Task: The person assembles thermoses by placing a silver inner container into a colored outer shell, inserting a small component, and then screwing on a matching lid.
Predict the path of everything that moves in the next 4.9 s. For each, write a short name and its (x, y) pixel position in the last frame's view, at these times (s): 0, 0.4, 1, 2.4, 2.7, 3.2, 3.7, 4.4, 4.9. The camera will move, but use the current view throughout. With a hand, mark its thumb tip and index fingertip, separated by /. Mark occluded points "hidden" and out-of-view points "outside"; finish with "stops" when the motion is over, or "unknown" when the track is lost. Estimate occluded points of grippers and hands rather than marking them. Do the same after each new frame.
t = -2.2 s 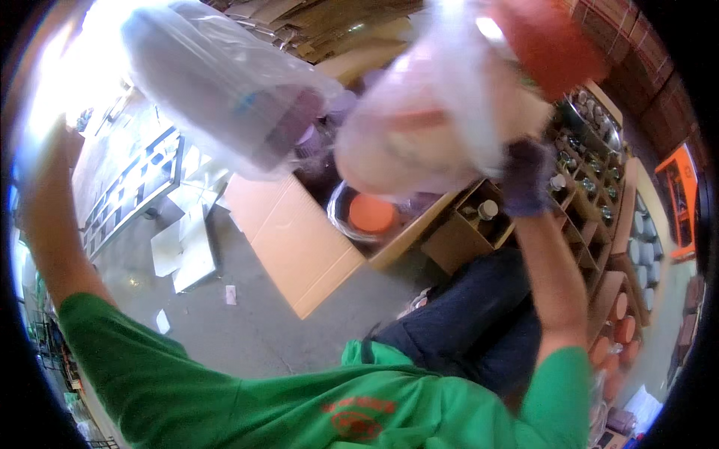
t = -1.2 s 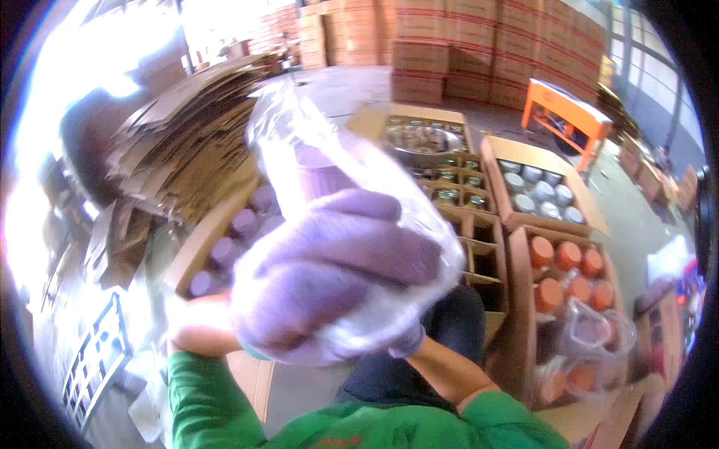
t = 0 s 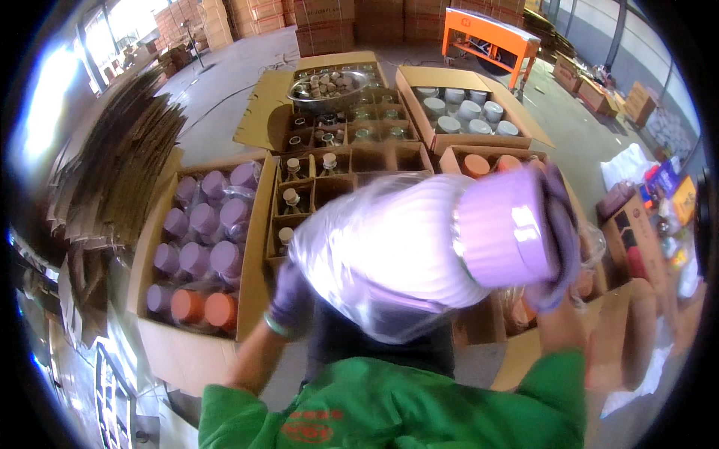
purple thermos shell: (416, 247) (368, 254) (357, 252) (369, 237) stops
clear plastic bag: (365, 258) (350, 184) hidden hidden (444, 311) stops
purple screw-on base lid: hidden (340, 157) (339, 159) (325, 131) (300, 184) (286, 151) (286, 151) (286, 151) (284, 169)
silver glass liner: hidden hidden hidden hidden hidden (382, 140) (332, 102) (371, 179) hidden
left hand: (301, 250)/(318, 240) (313, 142)/(319, 148) (285, 129)/(301, 125) (298, 135)/(308, 139) (287, 186)/(269, 177) (319, 163)/(328, 172) (289, 108)/(331, 99) (331, 174)/(344, 171) (329, 172)/(323, 157)
right hand: (487, 277)/(502, 212) (413, 352)/(401, 335) (372, 210)/(361, 204) (383, 184)/(379, 172) (378, 221)/(373, 216) (373, 117)/(377, 85) (379, 84)/(382, 63) (389, 163)/(369, 148) (375, 155)/(361, 136)

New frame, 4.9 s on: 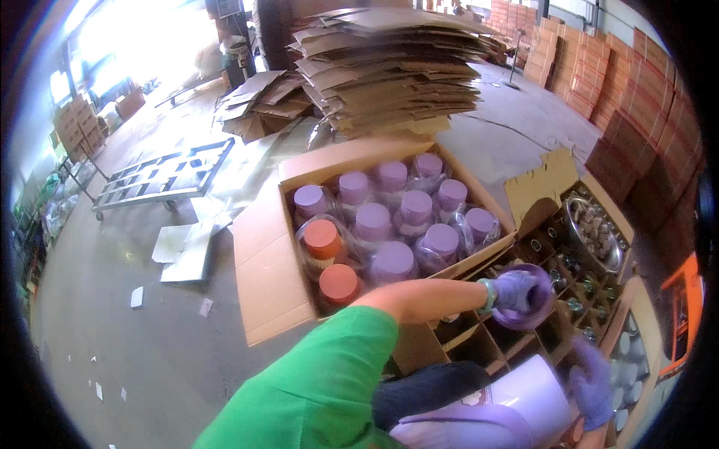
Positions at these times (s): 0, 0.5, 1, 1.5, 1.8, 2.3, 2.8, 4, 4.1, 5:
purple thermos shell: (494, 413) (494, 413) (494, 413) (494, 413) (488, 422) (486, 432) (487, 425) (490, 430) (494, 436) (488, 422)
purple screw-on base lid: (522, 297) (623, 310) (639, 323) (617, 381) (612, 383) (604, 397) (593, 388) (573, 398) (575, 408) (554, 382)
left hand: (526, 309)/(536, 292) (612, 303)/(628, 260) (611, 349)/(652, 317) (566, 311)/(568, 342) (562, 310)/(560, 341) (563, 331)/(551, 362) (561, 328)/(552, 354) (571, 336)/(557, 360) (591, 386)/(583, 376) (557, 305)/(562, 338)
right hand: (568, 369)/(580, 339) (593, 363)/(616, 312) (637, 342)/(652, 310) (566, 420)/(583, 364) (561, 415)/(579, 363) (587, 407)/(574, 380) (582, 390)/(581, 374) (598, 406)/(569, 388) (582, 396)/(564, 380) (610, 403)/(596, 370)

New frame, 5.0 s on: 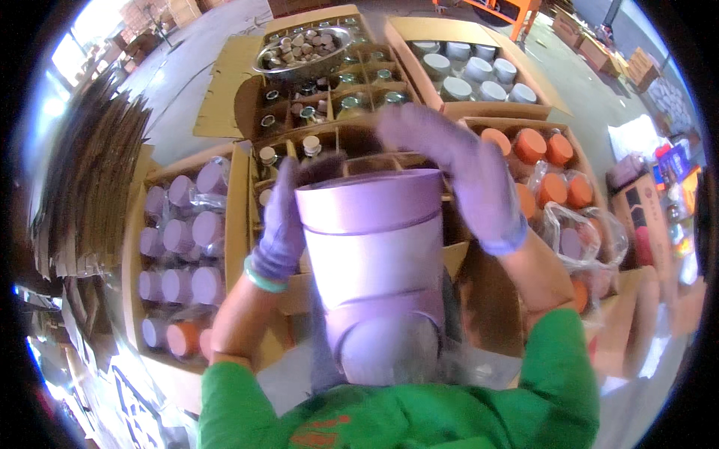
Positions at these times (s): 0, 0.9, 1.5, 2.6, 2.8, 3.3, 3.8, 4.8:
purple thermos shell: (380, 294) (378, 290) (374, 291) (388, 297) (408, 311) (354, 343) (374, 300) (385, 275)
clear plastic bag: (463, 365) (463, 365) (463, 365) (463, 365) (463, 365) (463, 365) (431, 111) (315, 231)
purple screw-on base lid: (371, 202) (372, 201) (362, 205) (384, 211) (414, 239) (307, 270) (369, 209) (380, 193)
left hand: (275, 162)/(332, 162) (286, 152)/(352, 136) (291, 152)/(353, 138) (339, 173)/(367, 143) (358, 188)/(375, 157) (229, 236)/(241, 192) (311, 171)/(331, 155) (333, 351)/(333, 355)
right hand: (452, 142)/(387, 140) (423, 136)/(372, 148) (426, 146)/(372, 157) (384, 185)/(360, 176) (401, 211)/(393, 192) (453, 340)/(462, 311) (437, 84)/(435, 85) (455, 373)/(436, 366)

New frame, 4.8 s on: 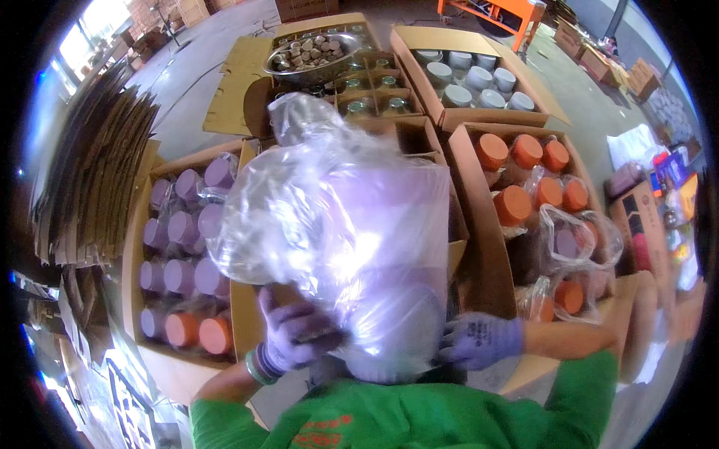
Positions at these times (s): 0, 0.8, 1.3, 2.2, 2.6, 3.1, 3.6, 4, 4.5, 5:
purple thermos shell: (384, 269) (370, 305) (338, 254) (575, 248) (534, 251) (528, 253) stops
clear plastic bag: (320, 219) (361, 292) (339, 269) (603, 244) (541, 249) stops
purple screw-on base lid: (382, 189) (364, 198) hidden hidden hidden hidden hidden hidden hidden hidden
pink thermos shell with orange cap: (512, 208) (512, 208) (512, 208) (512, 208) (512, 208) (502, 209) (524, 208) (526, 117) (341, 257) (391, 236)
clear plastic bag: hidden hidden hidden (489, 223) (489, 223) (493, 229) (510, 226) (514, 167) (341, 315) (385, 292)
left hand: (334, 338)/(334, 340) (355, 407)/(335, 393) (298, 349)/(303, 330) (331, 309)/(331, 257) (346, 286)/(338, 247) (320, 252)/(317, 227) (334, 236)/(337, 221) (487, 259)/(414, 111) (325, 353)/(291, 269) (332, 332)/(306, 264)
right hand: (453, 363)/(434, 357) (455, 350)/(443, 328) (347, 270)/(358, 248) (582, 285)/(580, 273) (534, 279)/(528, 284) (512, 189)/(509, 186) (540, 188)/(536, 185) (582, 161)/(576, 117) (409, 348)/(424, 251) (599, 239)/(587, 103)

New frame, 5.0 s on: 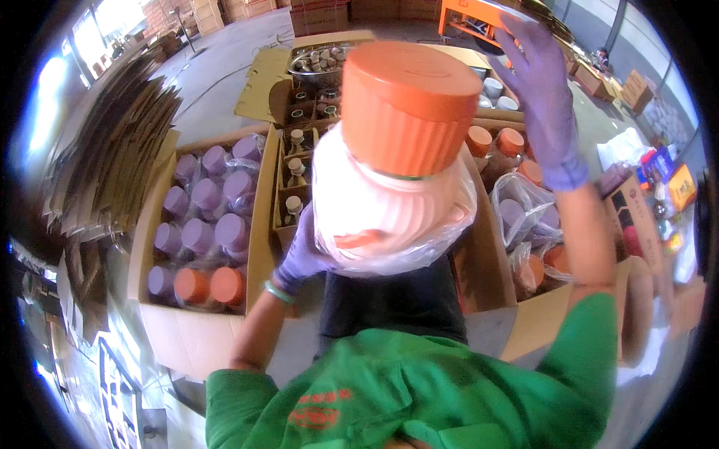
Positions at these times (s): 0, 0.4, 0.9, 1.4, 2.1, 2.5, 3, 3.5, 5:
pink thermos shell with orange cap: (393, 185) (387, 198) (391, 206) (407, 212) (400, 207) (394, 194) (389, 195) stops
clear plastic bag: (388, 241) (328, 254) (327, 121) (377, 97) hidden hidden hidden hidden hidden
orange screw-on base lid: hidden hidden (332, 120) (408, 127) (394, 134) (391, 133) (408, 123) (412, 156) (424, 129)
silver glass liner: (293, 210) (293, 210) (293, 210) (293, 210) (293, 210) (293, 210) (293, 210) (298, 217) (381, 121)
left hand: (342, 265)/(323, 207) (315, 262)/(315, 255) (295, 136)/(306, 128) (347, 86)/(358, 81) (352, 107)/(377, 116) (353, 107)/(371, 109) (379, 111)/(384, 89) (309, 204)/(300, 192) (355, 138)/(347, 111)
right hand: (493, 82)/(480, 42) (437, 194)/(410, 95) (442, 310)/(441, 285) (423, 101)/(400, 104) (414, 125)/(402, 112) (433, 97)/(406, 106) (417, 96)/(406, 90) (431, 143)/(424, 140) (409, 126)/(392, 134)

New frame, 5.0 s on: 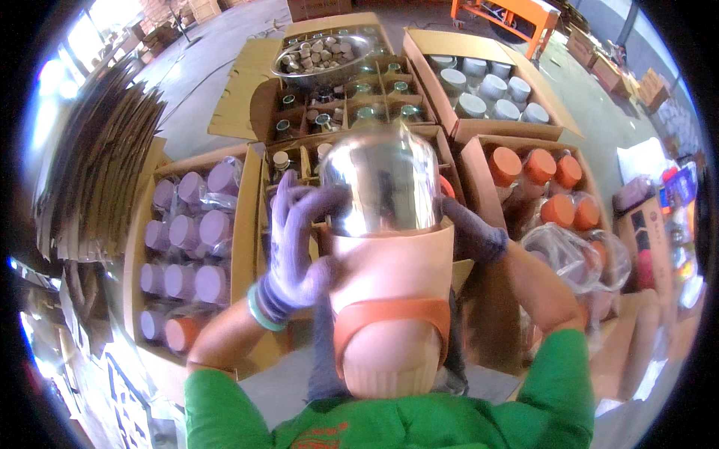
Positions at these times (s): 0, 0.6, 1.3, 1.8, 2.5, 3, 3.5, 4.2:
orange screw-on base lid: (446, 189) (425, 190) (343, 88) (351, 114) (379, 210) (387, 215) (384, 205) (405, 220)
silver glass liner: (382, 185) (405, 238) (386, 227) (386, 227) hidden hidden hidden hidden
left hand: (334, 257)/(324, 188) (338, 197)/(369, 213) (356, 113)/(341, 67) (356, 151)/(382, 113) (307, 168)/(357, 189) (320, 179)/(359, 188) (319, 169)/(357, 182) (350, 176)/(376, 190)
right hand: (425, 192)/(399, 187) (437, 196)/(432, 198) (375, 133)/(381, 46) (408, 66)/(375, 67) (420, 235)/(380, 181) (430, 241)/(388, 187) (425, 228)/(385, 175) (448, 194)/(404, 190)

